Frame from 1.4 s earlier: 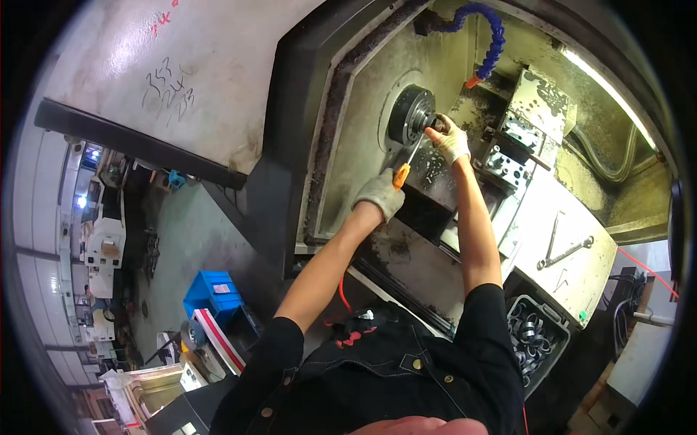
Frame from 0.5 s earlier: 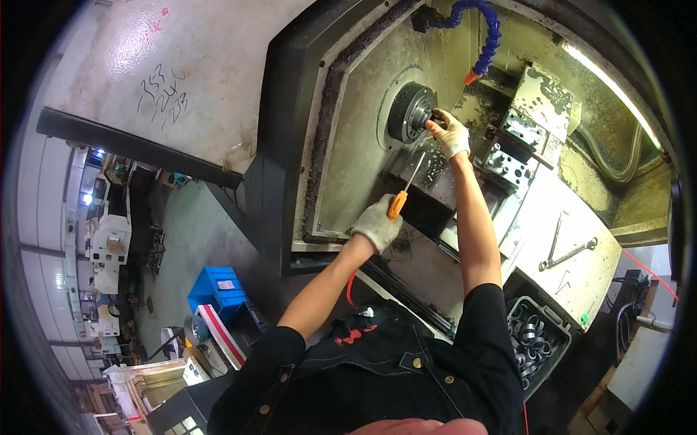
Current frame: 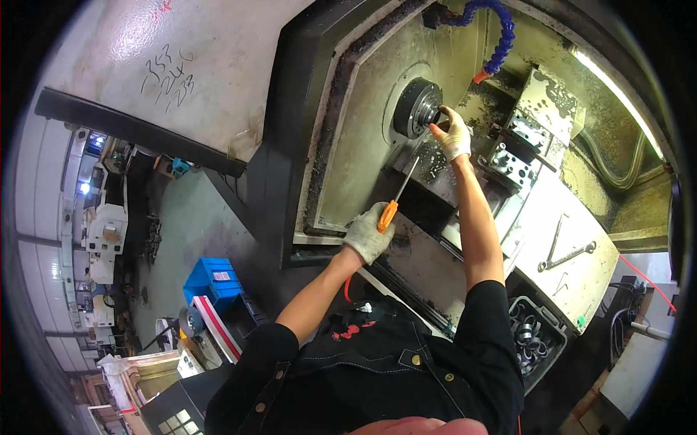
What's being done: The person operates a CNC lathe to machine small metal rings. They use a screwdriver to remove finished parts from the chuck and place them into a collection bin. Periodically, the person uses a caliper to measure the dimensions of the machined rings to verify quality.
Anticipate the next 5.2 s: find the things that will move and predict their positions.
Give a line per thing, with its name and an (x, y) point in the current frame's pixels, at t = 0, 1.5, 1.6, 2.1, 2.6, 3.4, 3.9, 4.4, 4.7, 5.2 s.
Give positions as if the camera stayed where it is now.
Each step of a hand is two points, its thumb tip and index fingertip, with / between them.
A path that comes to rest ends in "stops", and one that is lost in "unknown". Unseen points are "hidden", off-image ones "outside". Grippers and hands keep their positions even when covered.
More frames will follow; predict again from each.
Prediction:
orange air blow gun with metal nozzle: (389, 214) (223, 201) (221, 200) (256, 184) (227, 208) (282, 301) (253, 334) (237, 348) (238, 353) (246, 379)
dark sliding lathe door with grid window: (274, 174) (274, 174) (274, 174) (274, 174) (276, 177) (502, 164) stops
dark sliding lathe door with grid window: (180, 411) (180, 411) (180, 411) (180, 411) (180, 411) (180, 411) (180, 411) (180, 411) (180, 411) outside
small metal ring: (439, 116) (434, 116) (429, 116) (370, 158) hidden hidden hidden hidden hidden hidden
small metal ring: hidden hidden hidden (361, 227) (336, 256) (424, 343) (239, 283) (203, 304) (207, 332) hidden
left hand: (392, 224)/(386, 205) (229, 189)/(220, 158) (227, 191)/(215, 161) (258, 194)/(251, 170) (231, 218)/(224, 195) (284, 307)/(282, 297) (256, 337)/(251, 330) (239, 350)/(237, 348) (241, 354)/(238, 354) (249, 377)/(244, 378)
right hand: (432, 125)/(443, 108) (436, 123)/(446, 110) (434, 125)/(443, 109) (357, 236)/(358, 212) (326, 263)/(329, 254) (433, 334)/(429, 330) (229, 271)/(235, 280) (200, 304)/(200, 304) (205, 334)/(205, 336) (197, 352)/(199, 355)

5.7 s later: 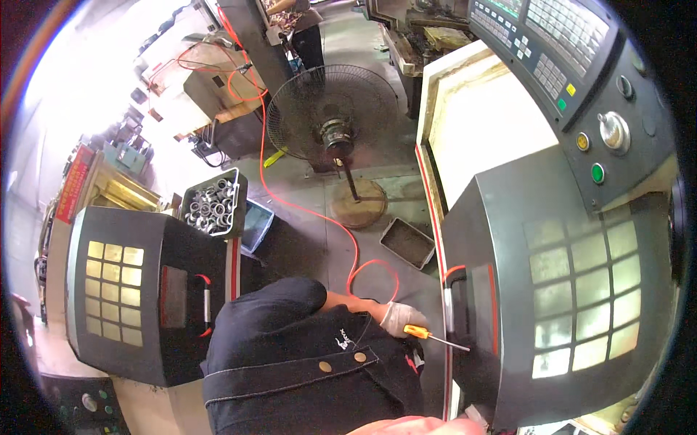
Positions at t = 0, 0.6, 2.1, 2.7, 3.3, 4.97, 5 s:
orange air blow gun with metal nozzle: (417, 332) (420, 329) (516, 293) (552, 266) (558, 263) (533, 264) (536, 267)
dark sliding lathe door with grid window: (555, 299) (530, 216) (557, 216) stops
left hand: (413, 337)/(426, 333) (420, 333)/(432, 328) (508, 300)/(513, 288) (544, 270)/(544, 261) (550, 272)/(551, 261) (532, 275)/(536, 266) (530, 276)/(534, 267)
right hand: (503, 360)/(507, 352) (512, 328)/(512, 311) (580, 246)/(581, 256) (573, 263)/(568, 259) (574, 267)/(568, 264) (573, 248)/(570, 260) (573, 249)/(572, 262)

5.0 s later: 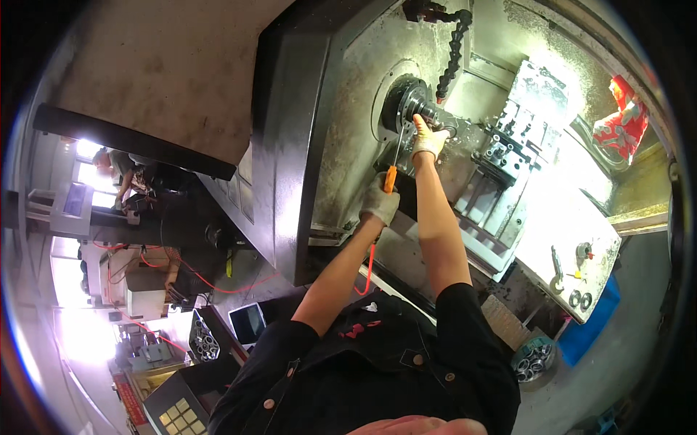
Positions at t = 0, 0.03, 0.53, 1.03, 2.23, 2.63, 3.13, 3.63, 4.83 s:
orange air blow gun with metal nozzle: (390, 179) (395, 178) (390, 194) (397, 199) (392, 205) (442, 168) (474, 145) (413, 176) (404, 222)
small metal ring: (431, 120) (439, 119) hidden hidden hidden hidden (426, 205) (447, 162) (445, 140)
left hand: (397, 189)/(395, 177) (397, 192)/(395, 179) (393, 206)/(389, 190) (397, 211)/(398, 194) (391, 217)/(392, 202) (438, 183)/(434, 172) (465, 158)/(460, 153) (407, 192)/(407, 180) (402, 233)/(402, 215)
right hand: (424, 115)/(441, 123) (426, 115)/(445, 123) (435, 124)/(445, 123) (426, 124)/(433, 120) (431, 156)/(430, 163) (437, 165)/(433, 164) (427, 186)/(425, 186) (454, 142)/(455, 141) (440, 120)/(453, 109)

